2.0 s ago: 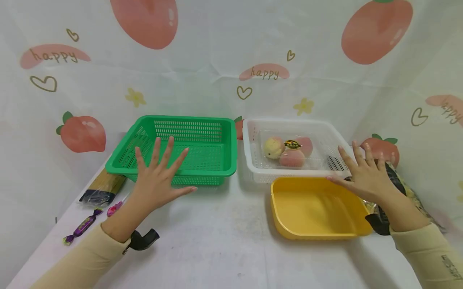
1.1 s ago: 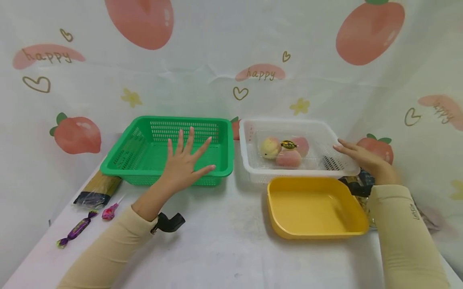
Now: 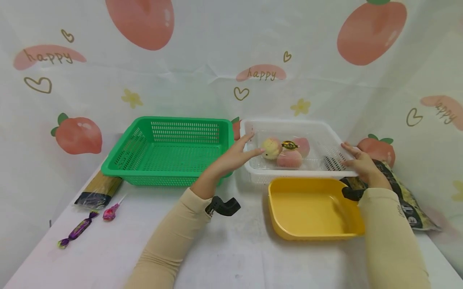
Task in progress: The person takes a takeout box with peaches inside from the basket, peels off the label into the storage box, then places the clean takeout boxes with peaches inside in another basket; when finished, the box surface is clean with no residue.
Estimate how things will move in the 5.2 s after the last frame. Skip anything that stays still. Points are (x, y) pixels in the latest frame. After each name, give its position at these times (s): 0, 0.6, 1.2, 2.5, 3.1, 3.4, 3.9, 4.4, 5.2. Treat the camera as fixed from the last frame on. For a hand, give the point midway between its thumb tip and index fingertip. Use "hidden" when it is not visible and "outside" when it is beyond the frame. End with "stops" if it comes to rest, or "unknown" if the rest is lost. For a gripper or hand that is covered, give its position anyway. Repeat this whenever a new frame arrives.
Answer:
clear plastic takeout box of peaches: (288, 150) (288, 150) (288, 151) (292, 149) (295, 143) (297, 142) (297, 134) (288, 147) (250, 189)
round black and gold label: (289, 144) (289, 144) (289, 144) (293, 144) (296, 135) (298, 134) (296, 127) (286, 138) (248, 181)
left hand: (258, 140) (266, 133) (262, 137) (263, 139) (264, 131) (264, 128) (256, 126) (240, 135) (196, 172)

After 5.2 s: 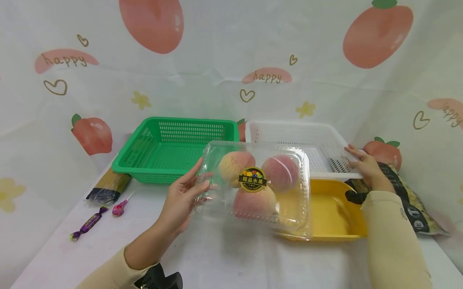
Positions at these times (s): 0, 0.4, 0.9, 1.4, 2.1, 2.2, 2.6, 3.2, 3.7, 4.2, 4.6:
clear plastic takeout box of peaches: (255, 188) (239, 211) (227, 225) (225, 227) (232, 223) stops
round black and gold label: (252, 180) (238, 204) (226, 219) (224, 220) (232, 216) stops
left hand: (202, 171) (188, 192) (179, 211) (178, 215) (187, 217) (188, 218) (189, 207) (204, 192) stops
right hand: (346, 155) (346, 154) (346, 154) (346, 154) (345, 153) (345, 152) (336, 146) (286, 159) (242, 187) (224, 203) (221, 207)

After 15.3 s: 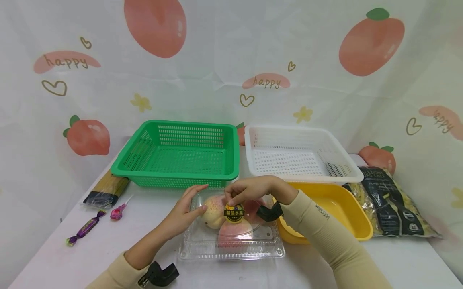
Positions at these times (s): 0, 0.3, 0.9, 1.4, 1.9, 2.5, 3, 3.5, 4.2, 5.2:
round black and gold label: (234, 212) (236, 194) (254, 194) (272, 193) (286, 194) (293, 199) (295, 207) (303, 212) (302, 209) (298, 212)
right hand: (229, 207) (232, 194) (254, 190) (274, 190) (287, 191) (294, 196) (300, 203) (305, 209) stops

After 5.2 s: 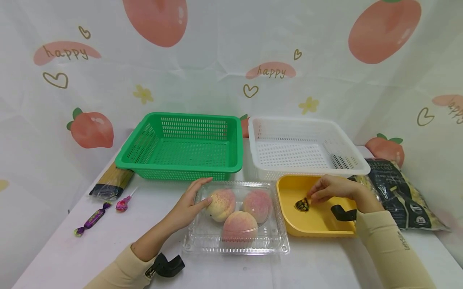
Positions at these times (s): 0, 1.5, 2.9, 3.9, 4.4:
clear plastic takeout box of peaches: (238, 216) (238, 216) (237, 216) (207, 230) (170, 204)
right hand: (309, 199) (280, 160) (234, 121) (232, 133) (232, 133)

